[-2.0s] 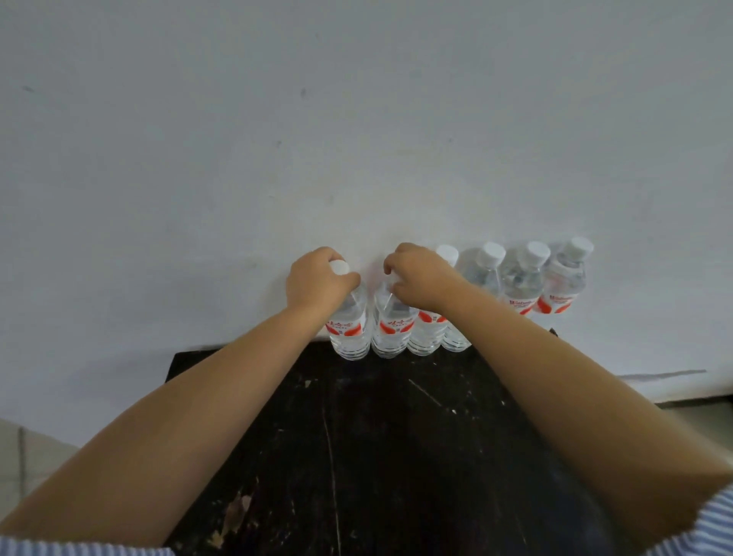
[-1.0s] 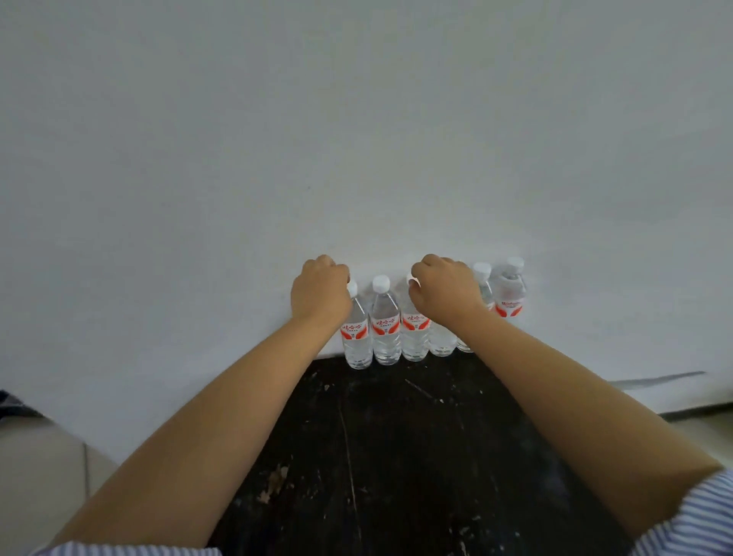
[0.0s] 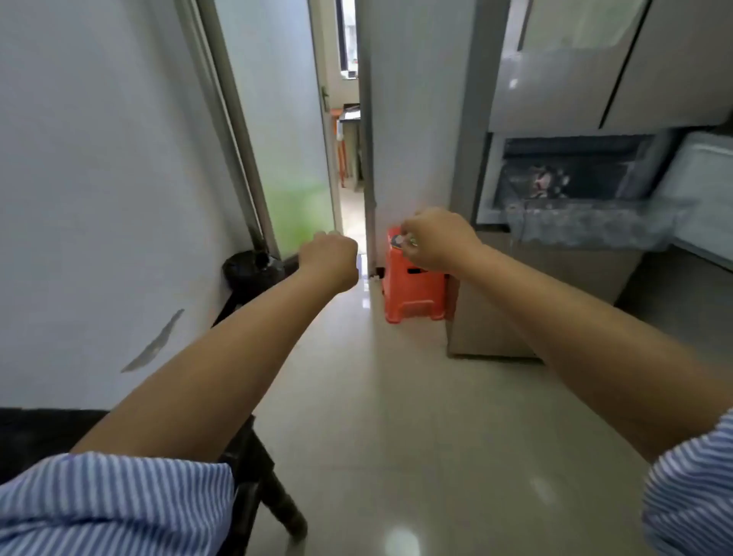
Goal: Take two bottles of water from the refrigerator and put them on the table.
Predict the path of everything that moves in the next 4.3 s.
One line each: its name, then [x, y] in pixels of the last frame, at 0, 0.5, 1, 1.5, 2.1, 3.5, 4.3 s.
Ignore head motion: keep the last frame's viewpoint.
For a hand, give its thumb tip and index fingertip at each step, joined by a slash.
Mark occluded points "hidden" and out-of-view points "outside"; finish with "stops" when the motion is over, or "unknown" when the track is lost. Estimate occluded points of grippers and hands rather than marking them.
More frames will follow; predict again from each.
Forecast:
clear water bottle with red label: hidden hidden [528, 203] [528, 203] [528, 203] [540, 191] [499, 193]
clear water bottle with red label: hidden hidden [548, 206] [548, 206] [548, 206] [565, 191] [502, 188]
left hand: [342, 261]/[342, 252] [532, 221]/[521, 221] [544, 187]/[539, 189] [525, 191]/[519, 191] [520, 189]/[514, 189] [548, 171]/[538, 171] [482, 167]/[471, 167]
right hand: [406, 237]/[403, 232] [602, 212]/[592, 214] [621, 177]/[613, 183] [564, 188]/[564, 195] [529, 198]/[531, 198] [562, 169]/[564, 173] [497, 150]/[482, 153]

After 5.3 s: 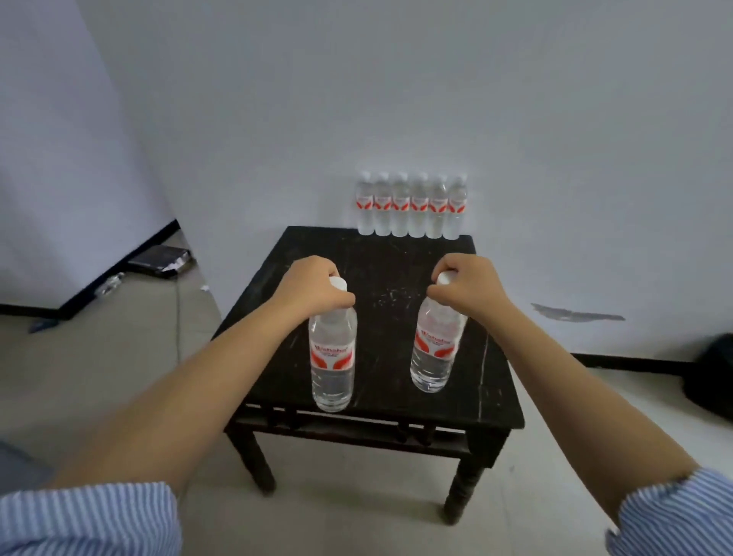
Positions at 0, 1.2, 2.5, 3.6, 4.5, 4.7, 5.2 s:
clear water bottle with red label: [332, 350] [310, 204] [328, 195] hidden hidden hidden hidden
clear water bottle with red label: [436, 339] [336, 204] [344, 198] hidden hidden hidden hidden
left hand: [354, 296]/[342, 284] [316, 179]/[311, 178] [328, 177]/[323, 166] [604, 277]/[616, 277] unknown
right hand: [427, 284]/[430, 280] [331, 180]/[332, 177] [343, 172]/[348, 166] [673, 292]/[694, 290] unknown

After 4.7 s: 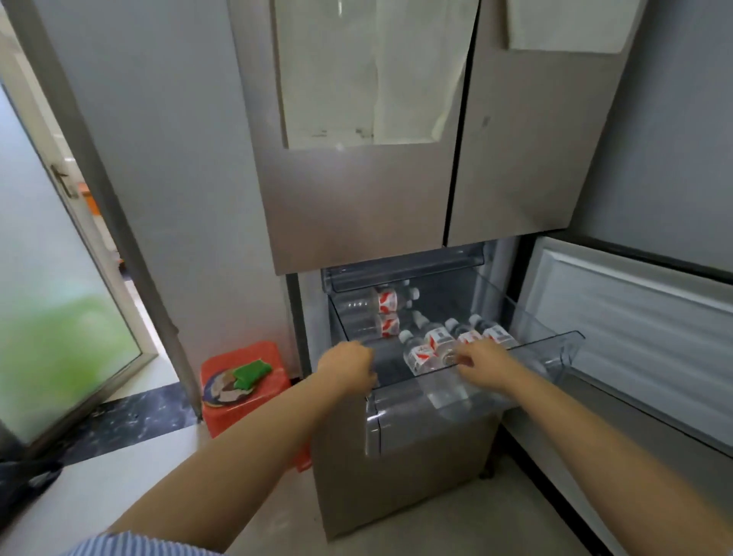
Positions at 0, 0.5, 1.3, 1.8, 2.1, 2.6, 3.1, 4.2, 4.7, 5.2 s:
clear water bottle with red label: [425, 365] [425, 365] [414, 378] [409, 354] [401, 343] [339, 452] hidden hidden hidden hidden
clear water bottle with red label: [442, 344] [442, 344] [450, 360] [454, 339] [441, 325] [391, 365] hidden hidden hidden hidden
left hand: [370, 370]/[363, 367] [423, 336]/[418, 341] [384, 342]/[379, 348] [396, 317]/[389, 320] [397, 312]/[384, 309] [287, 386]/[254, 380] unknown
right hand: [459, 366]/[457, 377] [452, 323]/[450, 326] [415, 329]/[426, 316] [427, 316]/[425, 314] [428, 309]/[428, 306] [337, 354]/[322, 346] unknown

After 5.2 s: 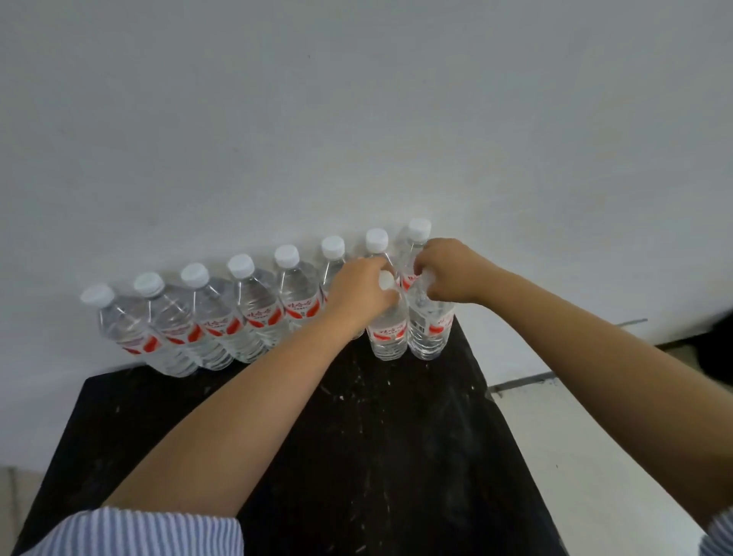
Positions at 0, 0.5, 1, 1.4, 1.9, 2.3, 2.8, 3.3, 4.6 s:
clear water bottle with red label: [387, 324] [386, 324] [389, 319] [390, 316] [387, 300] stops
clear water bottle with red label: [431, 319] [428, 318] [428, 313] [428, 309] [428, 288] stops
left hand: [394, 287]/[393, 269] [396, 293]/[391, 264] [398, 287]/[394, 267] [408, 308]/[388, 240] [554, 494]/[543, 434] unknown
right hand: [433, 280]/[420, 274] [422, 272]/[408, 254] [420, 277]/[416, 244] [427, 287]/[434, 234] outside/[726, 437] unknown

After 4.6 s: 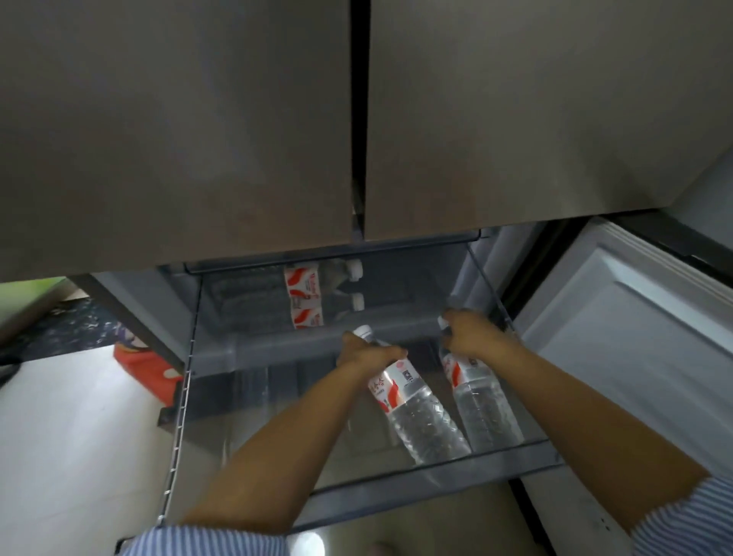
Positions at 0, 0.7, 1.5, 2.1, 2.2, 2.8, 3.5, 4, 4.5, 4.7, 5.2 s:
clear water bottle with red label: [408, 401] [379, 403] hidden hidden hidden hidden hidden hidden hidden hidden hidden
clear water bottle with red label: [475, 390] [454, 385] hidden hidden hidden hidden hidden hidden hidden hidden hidden
left hand: [403, 354]/[369, 342] [337, 344]/[337, 358] unknown
right hand: [444, 334]/[444, 325] [399, 343]/[404, 335] unknown

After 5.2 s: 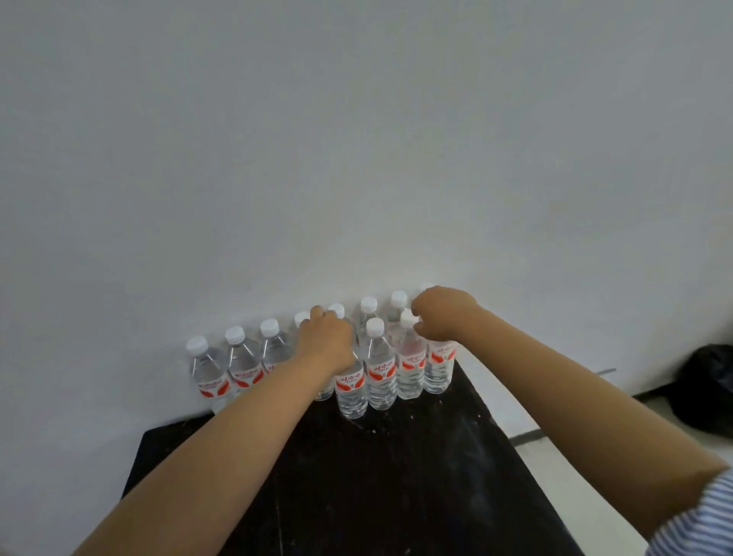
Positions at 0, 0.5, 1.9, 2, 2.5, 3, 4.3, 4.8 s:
left hand: [345, 344]/[340, 335] outside unknown
right hand: [417, 317]/[414, 310] outside unknown

